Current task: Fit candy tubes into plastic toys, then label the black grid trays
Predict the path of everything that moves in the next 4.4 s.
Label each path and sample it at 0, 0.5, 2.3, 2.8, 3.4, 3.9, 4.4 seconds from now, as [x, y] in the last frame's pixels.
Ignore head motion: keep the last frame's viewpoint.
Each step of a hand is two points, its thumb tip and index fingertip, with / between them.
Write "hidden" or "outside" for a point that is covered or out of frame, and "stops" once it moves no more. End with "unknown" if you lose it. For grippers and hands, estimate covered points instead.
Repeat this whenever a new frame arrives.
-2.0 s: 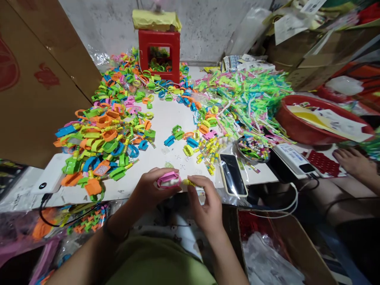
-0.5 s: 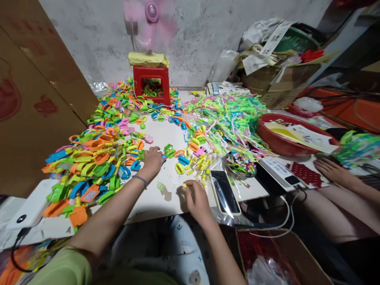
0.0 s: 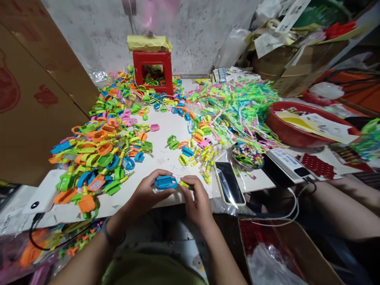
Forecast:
blue plastic toy watch: [165, 182] [165, 190] hidden hidden hidden hidden hidden
green plastic toy watch: [174, 145] [174, 145] hidden hidden [179, 195] [175, 204] [172, 205]
yellow candy tube: hidden hidden [191, 191] [193, 196] [196, 205] [191, 207] [187, 208]
left hand: [175, 189]/[170, 176] [173, 197]/[171, 183] unknown
right hand: [184, 186]/[182, 182] [182, 193]/[176, 186] [186, 193]/[189, 186] unknown

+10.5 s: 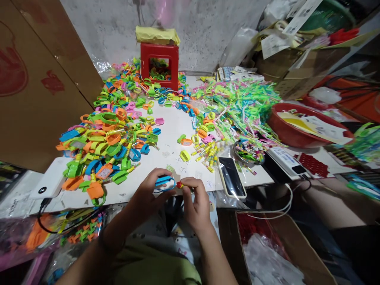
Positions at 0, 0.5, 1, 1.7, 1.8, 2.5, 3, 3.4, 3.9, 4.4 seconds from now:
blue plastic toy watch: [164, 184] [159, 193] [139, 172] hidden hidden hidden hidden hidden hidden hidden
yellow candy tube with red candy: [180, 184] [166, 179] [155, 175] hidden hidden hidden hidden hidden hidden hidden
yellow plastic toy watch: [185, 156] [185, 156] [185, 156] [185, 156] [185, 156] [185, 156] [177, 150] [183, 180] [178, 184] [177, 186]
yellow candy tube: hidden hidden hidden hidden hidden hidden [204, 170] [189, 176] [195, 187] [190, 189]
left hand: [174, 189]/[170, 175] [170, 196]/[165, 181] [148, 171]/[145, 162] [168, 173]/[169, 156] [171, 169]/[172, 154] [186, 156]/[187, 151] [180, 148]/[181, 148] [185, 188]/[190, 188] [189, 192]/[187, 174] [188, 193]/[185, 179]
right hand: [185, 186]/[181, 185] [171, 201]/[173, 204] [178, 191]/[184, 179] [175, 178]/[181, 165] [175, 171]/[178, 160] [209, 166]/[209, 167] [207, 173]/[207, 171] [191, 176]/[185, 170] [197, 189]/[193, 184] [191, 193]/[190, 187]

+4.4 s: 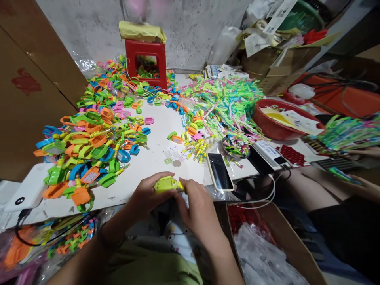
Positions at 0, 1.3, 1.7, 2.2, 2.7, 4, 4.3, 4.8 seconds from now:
yellow plastic toy watch: [165, 184] [57, 131] stops
yellow candy tube: [180, 186] [63, 119] [63, 119] [63, 119] [63, 119] hidden hidden hidden
orange plastic toy watch: hidden [174, 144] [167, 146] [158, 164] [160, 171] hidden hidden hidden
green plastic toy watch: hidden hidden [172, 134] [172, 134] [172, 134] [172, 134] [173, 133] [175, 171]
yellow candy tube: hidden hidden hidden hidden hidden [176, 170] [182, 175] [190, 172]
left hand: [176, 191]/[173, 178] [173, 144]/[176, 141] [171, 148]/[168, 147] [166, 168]/[162, 159] [167, 177]/[163, 165] [154, 122]/[154, 119] [176, 132]/[174, 135] [180, 176]/[178, 163]
right hand: [179, 191]/[178, 184] [181, 157]/[180, 148] [179, 161]/[180, 162] [178, 171]/[175, 166] [179, 177]/[177, 174] [179, 171]/[177, 169] [184, 176]/[180, 173] [190, 172]/[188, 170]

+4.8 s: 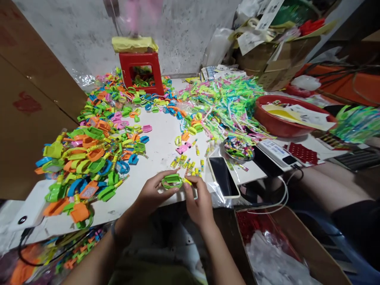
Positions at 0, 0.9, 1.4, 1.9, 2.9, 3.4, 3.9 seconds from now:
green plastic toy watch: [172, 182] [162, 191] hidden hidden hidden hidden hidden
yellow candy tube: [188, 182] [175, 200] hidden hidden hidden hidden hidden
yellow plastic toy watch: [178, 140] [178, 140] [178, 140] [180, 139] [171, 183] [169, 186] [165, 194]
yellow candy tube: hidden hidden hidden [199, 181] [190, 185] [185, 189] [176, 196]
left hand: [177, 188]/[175, 172] [172, 195]/[169, 186] [131, 134]/[123, 122] [185, 140]/[182, 142] [172, 189]/[168, 175] [172, 190]/[168, 178] [170, 196]/[169, 199]
right hand: [187, 183]/[185, 180] [174, 196]/[176, 199] [186, 181]/[188, 181] [201, 182]/[197, 179] [191, 188]/[190, 182] [183, 193]/[185, 192] [175, 198]/[176, 201]

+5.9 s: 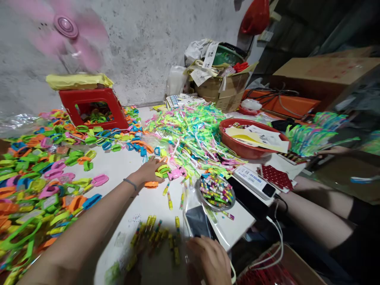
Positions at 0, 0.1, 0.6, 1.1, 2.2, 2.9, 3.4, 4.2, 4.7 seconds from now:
yellow plastic toy watch: [160, 173] [156, 178] [130, 214] [126, 225] outside outside outside hidden hidden
yellow candy tube: hidden hidden hidden [163, 246] outside hidden hidden hidden hidden
green plastic toy watch: [164, 169] [160, 174] [138, 209] [131, 234] stops
orange plastic toy watch: [151, 184] [151, 184] [151, 184] [151, 184] [151, 184] [151, 184] [151, 184] outside outside
yellow candy tube: hidden hidden hidden hidden hidden hidden [117, 280] outside outside
left hand: [163, 180]/[167, 164] [158, 185]/[162, 168] [135, 223]/[138, 195] [132, 227]/[132, 219] outside outside outside outside outside
right hand: [196, 258]/[187, 243] [189, 262]/[182, 245] [169, 254]/[170, 243] [164, 253]/[165, 239] outside outside [123, 279]/[117, 276] outside outside

